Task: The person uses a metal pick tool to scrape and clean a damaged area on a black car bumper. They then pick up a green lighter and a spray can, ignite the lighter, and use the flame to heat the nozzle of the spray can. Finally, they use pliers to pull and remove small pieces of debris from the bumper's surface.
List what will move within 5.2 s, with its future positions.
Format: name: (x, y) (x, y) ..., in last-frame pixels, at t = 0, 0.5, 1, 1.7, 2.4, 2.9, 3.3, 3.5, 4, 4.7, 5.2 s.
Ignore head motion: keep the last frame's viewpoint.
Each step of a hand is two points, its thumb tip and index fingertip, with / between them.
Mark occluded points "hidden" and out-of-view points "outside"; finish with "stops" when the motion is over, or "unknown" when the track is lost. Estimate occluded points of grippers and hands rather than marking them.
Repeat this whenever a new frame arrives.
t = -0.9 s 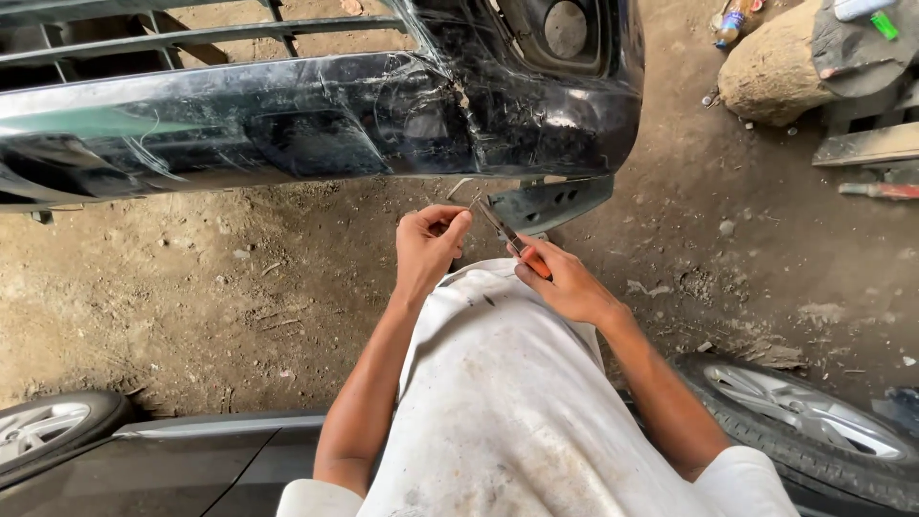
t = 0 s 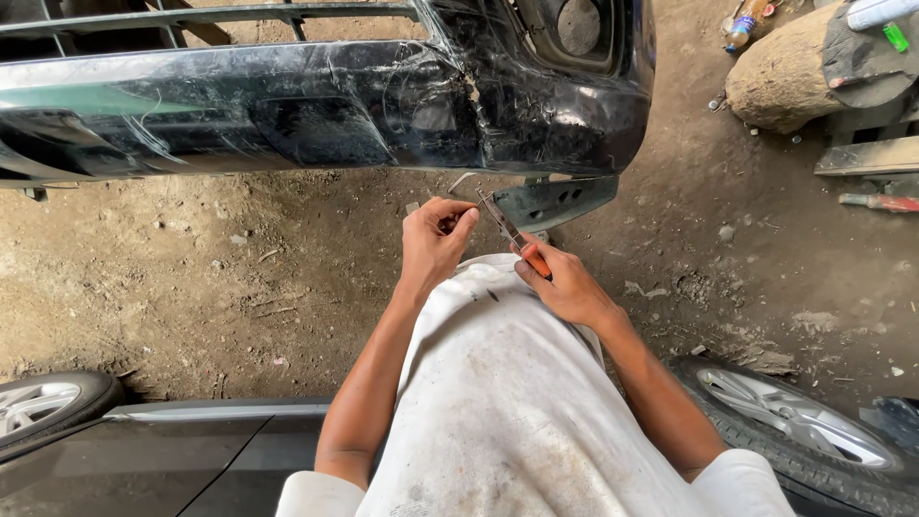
orange-handled needle-nose pliers: (517, 240) (528, 239) (546, 236) (590, 265) (640, 261) (654, 264) (673, 266) (702, 254) (802, 165) (809, 139) (864, 118)
left hand: (474, 212)/(474, 206) (487, 206)/(491, 203) (464, 204)/(474, 203) (539, 231)/(537, 234) (601, 236)/(601, 222) (609, 248)/(610, 203) (652, 231)/(660, 217) (687, 215)/(691, 207) (850, 186)/(805, 205) (852, 155)/(827, 157) outside/(883, 156)
right hand: (515, 265)/(526, 263) (524, 264)/(521, 262) (544, 259)/(533, 248) (599, 281)/(584, 248) (655, 288)/(666, 291) (650, 282)/(640, 243) (660, 289)/(658, 283) (691, 279)/(680, 276) (808, 191)/(823, 182) (833, 176)/(829, 164) (918, 148)/(855, 172)

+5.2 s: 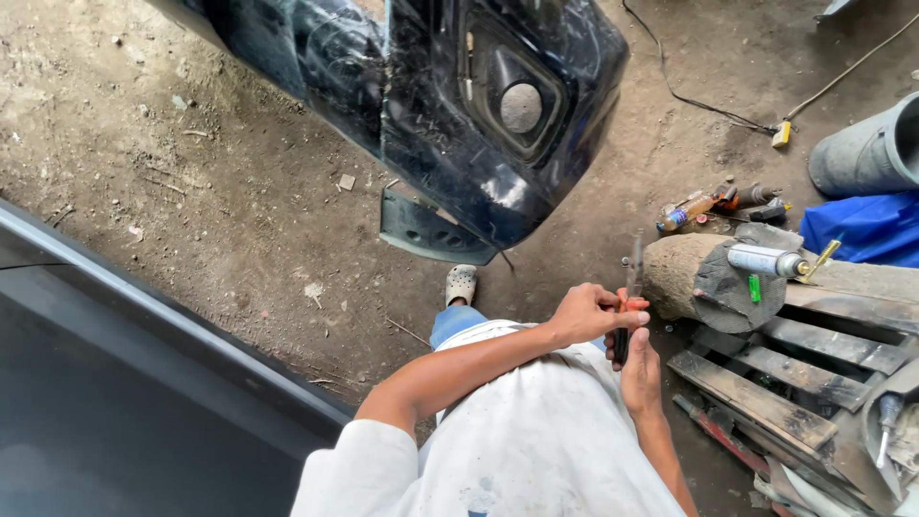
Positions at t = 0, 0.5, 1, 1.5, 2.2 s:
orange-handled needle-nose pliers: (632, 290) (776, 303) (876, 262) (882, 250) (877, 254)
left hand: (644, 319)/(625, 324) (753, 318)/(734, 312) (666, 318)/(674, 309) (648, 334)/(653, 323) (648, 326)/(655, 315)
right hand: (646, 331)/(612, 330) (806, 314)/(762, 320) (889, 273)/(886, 283) (883, 257)/(907, 273) (888, 260)/outside

